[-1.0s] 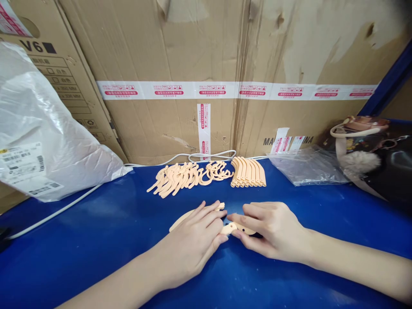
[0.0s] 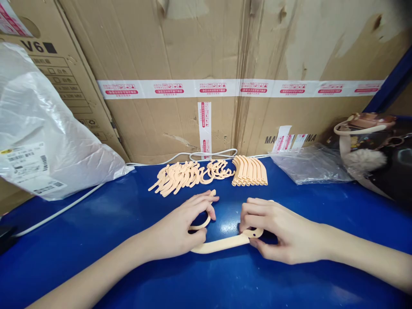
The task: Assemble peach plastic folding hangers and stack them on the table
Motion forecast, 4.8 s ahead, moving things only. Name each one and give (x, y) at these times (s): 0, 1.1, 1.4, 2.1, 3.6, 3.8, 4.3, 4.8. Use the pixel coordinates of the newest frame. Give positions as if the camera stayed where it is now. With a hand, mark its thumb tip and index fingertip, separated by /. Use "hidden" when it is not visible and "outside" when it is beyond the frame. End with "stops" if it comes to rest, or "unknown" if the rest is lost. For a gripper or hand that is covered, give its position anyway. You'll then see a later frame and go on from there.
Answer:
peach folding hanger: (216, 236) (216, 231) (225, 233) (224, 230) (178, 222) (178, 222) (178, 216) (175, 207)
left hand: (201, 227)/(214, 225) (197, 212)/(216, 203) (197, 218)/(221, 209) (219, 251)/(225, 210) (162, 242)/(174, 203) (154, 231)/(163, 210) (156, 227)/(166, 206) (155, 216)/(163, 198)
right hand: (252, 240)/(248, 243) (260, 233)/(229, 236) (249, 214)/(234, 212) (241, 218)/(244, 216) (242, 216)/(236, 215) (241, 215)/(236, 217) stops

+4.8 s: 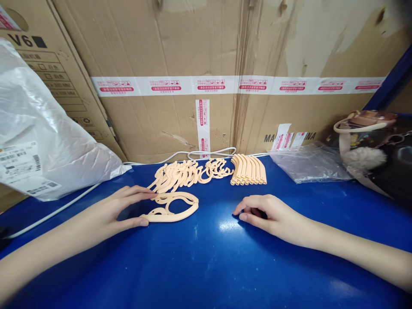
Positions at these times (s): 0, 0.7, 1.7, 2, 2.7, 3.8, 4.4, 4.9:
peach folding hanger: (171, 208) (163, 204) stops
curved peach hanger arm: hidden hidden hidden (264, 170) (231, 240) (240, 254) stops
curved peach hanger arm: hidden hidden hidden (260, 169) (231, 231) (237, 244) stops
peach hanger hook: hidden hidden hidden hidden hidden (205, 150) (235, 206) (237, 206)
left hand: (151, 217)/(159, 198) (224, 240)/(227, 221) (209, 224)/(217, 221) (208, 222)/(215, 223) (222, 242)/(217, 229) (213, 253)/(205, 246) (215, 251)/(204, 246) (187, 177)/(181, 181)
right hand: (239, 217)/(235, 220) (254, 162)/(262, 161) (251, 163)/(259, 158) (253, 164)/(257, 161) (237, 246)/(232, 244) (203, 153)/(208, 158) (240, 221)/(250, 224) (245, 209)/(253, 218)

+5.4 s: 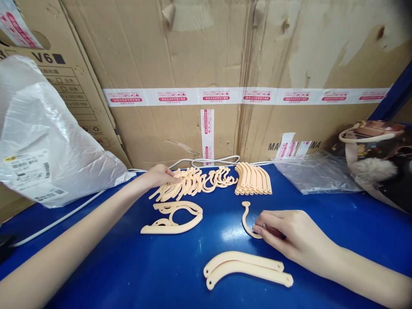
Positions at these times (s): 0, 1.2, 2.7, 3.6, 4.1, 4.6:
curved peach hanger arm: (250, 270) (250, 270) (250, 270) (251, 269) (251, 275) (179, 244)
peach hanger hook: (245, 222) (255, 224) (256, 230) (243, 213) (243, 207) (244, 207)
peach hanger end piece: hidden (236, 207) (228, 217) (219, 219) stops
peach hanger end piece: hidden (244, 211) (238, 209) (231, 210) stops
left hand: (184, 181)/(174, 180) (239, 216)/(240, 207) (235, 226)/(238, 214) (224, 273)/(218, 277) (220, 280)/(215, 290) (192, 206)/(195, 217)
right hand: (258, 226)/(263, 237) (262, 236)/(275, 241) (264, 219)/(261, 223) (230, 233)/(234, 231) (234, 223)/(237, 225) (236, 220)/(238, 227)

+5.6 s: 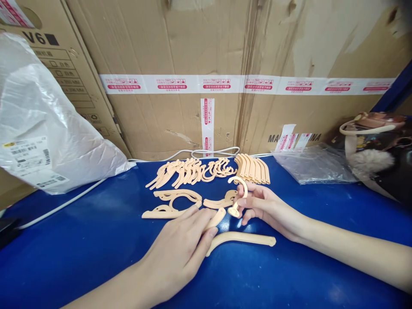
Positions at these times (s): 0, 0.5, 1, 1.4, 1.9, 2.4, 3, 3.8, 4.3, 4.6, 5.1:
curved peach hanger arm: (214, 221) (218, 224) (220, 227) (221, 227) (221, 228) (222, 228) (222, 230) (212, 224) (192, 252) (196, 257) (195, 255)
curved peach hanger arm: (240, 237) (240, 237) (240, 237) (240, 237) (240, 237) (240, 237) (240, 237) (228, 234) (251, 252) (240, 250) (252, 242)
peach hanger hook: (245, 191) (239, 195) (239, 196) (241, 197) (242, 197) (243, 196) (244, 196) (227, 187) (215, 192) (220, 197) (221, 197)
left hand: (216, 228)/(219, 232) (217, 232)/(227, 231) (217, 234)/(227, 226) (215, 232)/(224, 225) (216, 231)/(224, 226) (211, 230)/(225, 224) (202, 234)/(225, 220) (224, 217)/(226, 211) (221, 214)/(219, 215) (223, 220)/(222, 216) (225, 218)/(225, 216)
right hand: (238, 202)/(241, 197) (236, 207)/(227, 180) (235, 207)/(228, 181) (236, 208)/(227, 180) (236, 210)/(228, 180) (237, 206)/(228, 178) (239, 203)/(229, 179) (238, 229)/(233, 235) (233, 233)/(246, 246) (236, 269)/(252, 252) (240, 233)/(253, 242)

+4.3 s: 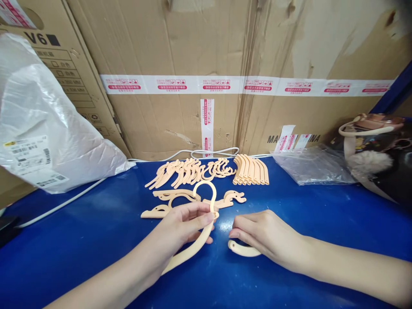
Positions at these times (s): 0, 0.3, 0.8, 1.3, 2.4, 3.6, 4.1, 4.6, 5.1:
curved peach hanger arm: (190, 251) (194, 256) (192, 255) (191, 254) (190, 256) (197, 252) (204, 239) (212, 239) (246, 233)
curved peach hanger arm: (248, 251) (237, 250) (249, 242) (241, 219) (229, 232) (234, 233) (236, 222) (235, 194) (252, 184)
peach hanger hook: (213, 192) (218, 197) (219, 197) (218, 196) (220, 198) (226, 199) (230, 203) (229, 218) (247, 194)
left hand: (218, 214)/(216, 215) (220, 220)/(220, 216) (223, 218)/(223, 216) (220, 211)/(222, 211) (224, 222)/(220, 222) (228, 225)/(225, 223) (222, 234)/(230, 231) (222, 242)/(233, 220) (243, 238)/(250, 222)
right hand: (231, 233)/(243, 246) (233, 269)/(249, 252) (237, 233)/(250, 242) (239, 224)/(243, 232) (233, 241)/(222, 228) (232, 237)/(233, 237) (229, 229)/(236, 219) (231, 222)/(231, 221) (266, 206)/(261, 207)

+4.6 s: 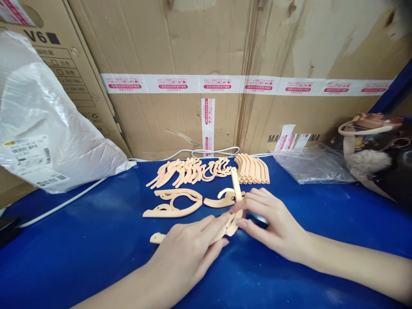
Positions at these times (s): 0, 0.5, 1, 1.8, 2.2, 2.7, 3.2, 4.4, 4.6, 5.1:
curved peach hanger arm: (216, 237) (249, 231) (266, 219) (236, 218) (226, 218) (231, 209) (229, 210) (229, 216) (228, 219) (229, 221)
curved peach hanger arm: (238, 192) (253, 183) (263, 189) (251, 192) (242, 184) (244, 178) (243, 177) (240, 186) stops
peach hanger hook: (232, 216) (249, 192) (262, 197) (245, 195) (235, 193) (237, 187) (236, 185) (235, 194) (234, 196) (235, 198)
peach hanger end piece: (218, 203) (230, 201) (235, 214) (213, 206) (209, 200) (214, 206) (212, 207) (211, 220) (211, 222) (212, 224)
peach hanger end piece: (227, 193) (237, 195) (231, 221) (210, 225) (216, 224) (216, 224) (216, 224) (216, 224) hidden hidden
left hand: (225, 240)/(236, 218) (246, 236)/(253, 220) (237, 243)/(238, 212) (200, 211)/(212, 206) (210, 205)/(208, 202) (214, 209)/(214, 217) (214, 207)/(206, 224) (217, 217)/(207, 222) (217, 222)/(207, 226) (216, 223)/(209, 227)
right hand: (234, 221)/(234, 219) (268, 204)/(263, 205) (280, 198)/(266, 189) (243, 220)/(247, 223) (233, 220)/(234, 217) (234, 215)/(230, 209) (233, 215)/(226, 207) (232, 221)/(223, 216) (232, 226)/(223, 219) (233, 226)/(225, 222)

